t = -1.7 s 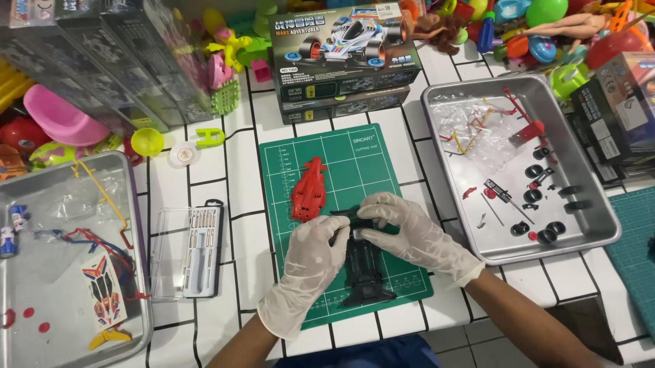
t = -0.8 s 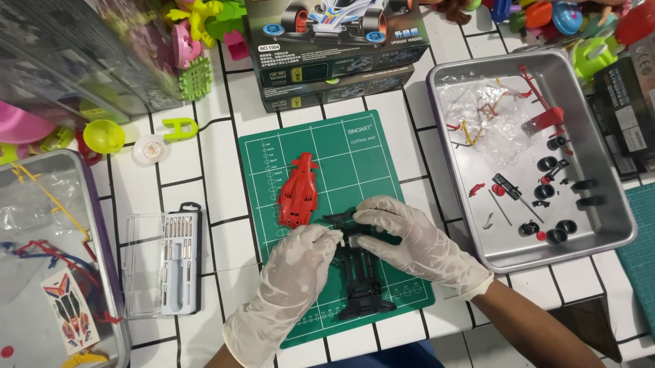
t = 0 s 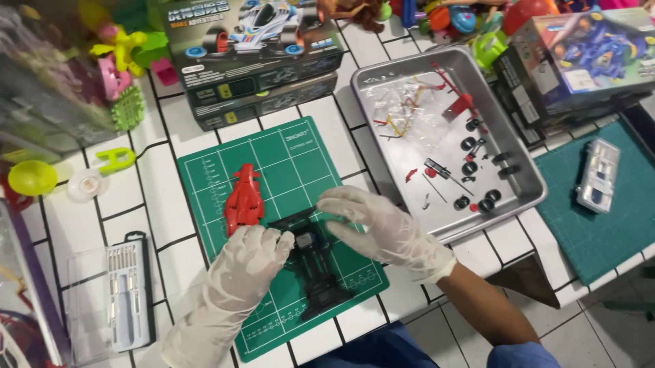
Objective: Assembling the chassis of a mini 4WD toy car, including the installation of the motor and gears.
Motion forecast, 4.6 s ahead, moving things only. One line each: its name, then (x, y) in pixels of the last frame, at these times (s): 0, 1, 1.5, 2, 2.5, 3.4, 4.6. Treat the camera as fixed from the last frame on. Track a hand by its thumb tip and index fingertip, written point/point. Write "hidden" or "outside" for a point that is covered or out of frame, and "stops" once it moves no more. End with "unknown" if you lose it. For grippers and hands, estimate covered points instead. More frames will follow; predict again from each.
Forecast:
thin metal axle: (461, 185) hidden hidden (315, 233) (324, 239) (309, 236) (314, 241)
left hand: (279, 232)/(281, 241) (285, 254)/(274, 243) (293, 260)/(283, 239) (296, 260)/(286, 240) (298, 259)/(287, 240) (299, 260)/(289, 241) (293, 258)/(293, 245)
right hand: (327, 226)/(317, 205) (353, 230)/(345, 222) (333, 219)/(331, 218) (326, 235)/(318, 218) (353, 242)/(355, 228) (327, 227)/(323, 229) (346, 242)/(335, 227)

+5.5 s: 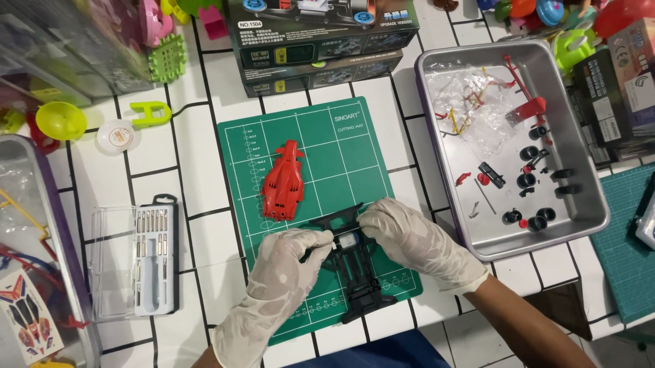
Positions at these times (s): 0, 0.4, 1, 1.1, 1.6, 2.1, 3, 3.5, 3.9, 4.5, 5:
left hand: (332, 250)/(333, 237) (332, 247)/(328, 233) (333, 246)/(331, 234) (333, 246)/(332, 234) (323, 253)/(317, 229) (327, 250)/(325, 231) (331, 251)/(328, 238) (325, 251)/(325, 236) (325, 250)/(323, 241) (311, 273)/(300, 247) outside/(340, 311)
right hand: (367, 226)/(362, 223) (377, 223)/(379, 225) (406, 235)/(392, 213) (401, 238)/(390, 214) (396, 231)/(381, 218) (369, 234)/(363, 226) (371, 225)/(368, 226) (364, 232)/(359, 228) (363, 235)/(360, 230) (460, 250)/(462, 232) (534, 242)/(533, 216)

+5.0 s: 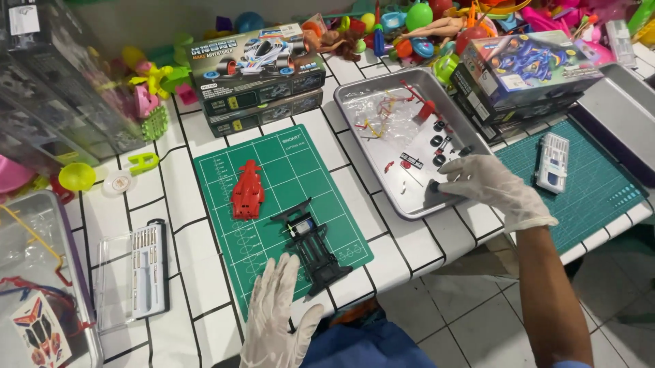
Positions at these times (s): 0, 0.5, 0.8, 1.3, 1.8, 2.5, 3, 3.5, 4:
black wheel hub: (434, 186) (410, 226) (391, 257) (335, 281) (327, 294) (336, 307) (340, 329) (336, 349) (341, 361)
black rubber tire: (439, 160) (439, 160) (439, 160) (439, 160) (454, 143) (345, 307) (341, 328) (333, 348) (338, 359)
left hand: (320, 306)/(292, 257) (312, 294)/(294, 260) (386, 266)/(397, 256) (338, 285)/(335, 265) (333, 307)/(312, 299) (346, 317)/(330, 292) (334, 335)/(324, 306) (327, 346)/(325, 324) (339, 339)/(295, 350)
right hand: (441, 191)/(439, 176) (452, 159)/(455, 149) (398, 263)/(395, 242) (419, 211)/(412, 191) (448, 153)/(452, 139) (336, 307)/(344, 300) (332, 328)/(334, 300) (329, 353)/(326, 318) (324, 362)/(322, 331)

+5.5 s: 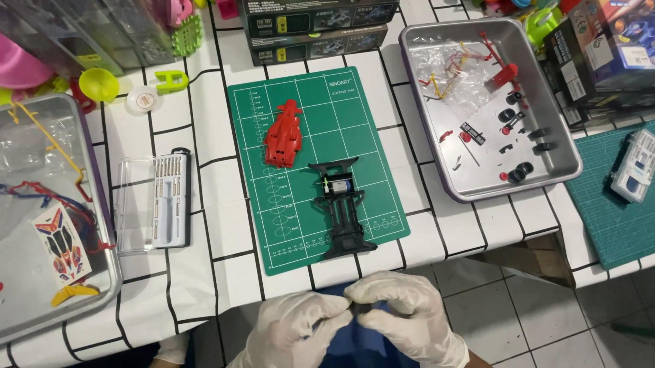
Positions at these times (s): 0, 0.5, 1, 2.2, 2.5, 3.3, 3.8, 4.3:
black wheel hub: (360, 306) (467, 186) hidden hidden hidden (472, 161) stops
black rubber tire: (360, 306) (467, 186) hidden hidden hidden (472, 161) stops
black rubber tire: (524, 169) (524, 169) hidden hidden hidden (585, 131) (573, 124) (628, 148)
left hand: (350, 316)/(342, 313) (340, 305)/(339, 323) (261, 238)/(296, 241) (527, 148)/(511, 142) (473, 160)/(470, 153) (505, 116)/(510, 110) (501, 130)/(517, 109) (533, 132)/(533, 125)
right hand: (358, 317)/(362, 295) (469, 185)/(470, 167) (512, 150)/(506, 136) (553, 132)/(547, 133) (558, 162)/(541, 138) (579, 145)/(588, 118) (558, 135)/(565, 107) (610, 149)/(633, 131)

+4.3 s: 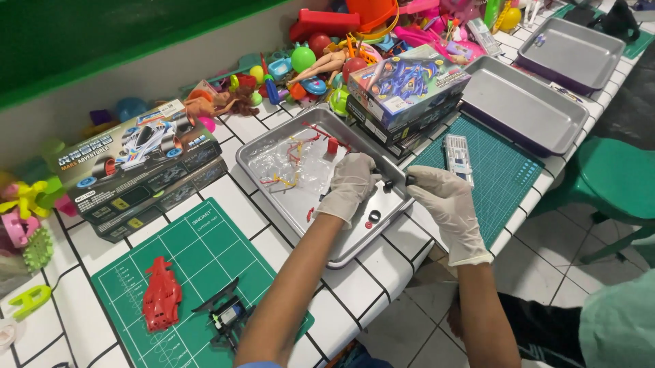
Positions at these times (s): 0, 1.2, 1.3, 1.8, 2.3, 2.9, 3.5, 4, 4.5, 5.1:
black toy car chassis: (231, 321) (231, 321) (231, 321) (231, 321) (231, 321) (231, 321) (231, 321) (238, 334) (226, 334) (228, 331)
thin metal axle: (225, 308) (225, 308) (225, 308) (225, 308) (225, 308) (225, 308) (225, 308) (214, 325) (217, 336) (218, 336)
black rubber tire: (411, 180) outside outside outside outside outside (275, 333) (258, 306) (206, 309) (203, 312)
left hand: (377, 177)/(375, 172) outside/(247, 362) outside outside outside outside (229, 330)/(181, 309) (217, 334)/(176, 346) (226, 360)/(207, 345) (226, 359)/(213, 330)
right hand: (402, 186)/(408, 167) outside outside outside outside outside (282, 335)/(275, 321) (262, 311)/(256, 293) (215, 313)/(206, 295) (214, 316)/(209, 306)

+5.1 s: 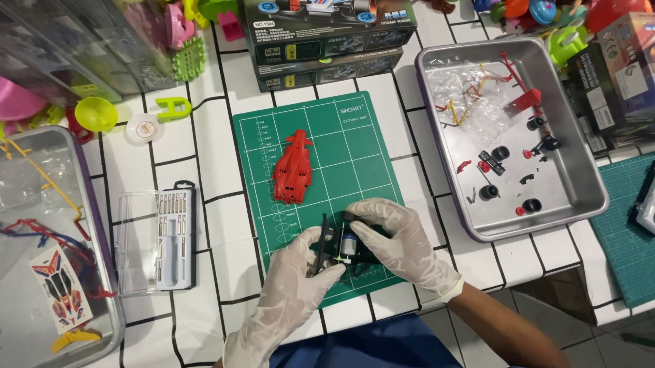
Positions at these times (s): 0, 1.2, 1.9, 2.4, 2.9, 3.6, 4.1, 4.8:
black toy car chassis: (358, 245) (356, 244) (358, 255) (358, 255) (351, 253) stops
left hand: (344, 267)/(332, 232) (338, 267)/(333, 240) (344, 270)/(330, 262) (346, 269)/(335, 262) (337, 272)/(339, 255) (337, 262)/(342, 237) (336, 262)/(341, 233) (340, 260)/(338, 232)
right hand: (352, 224)/(347, 211) (342, 245)/(338, 215) (336, 279)/(341, 224) (335, 275)/(344, 218) (333, 276)/(342, 217) (330, 287)/(339, 223) (335, 282)/(339, 224) (334, 276)/(337, 227)

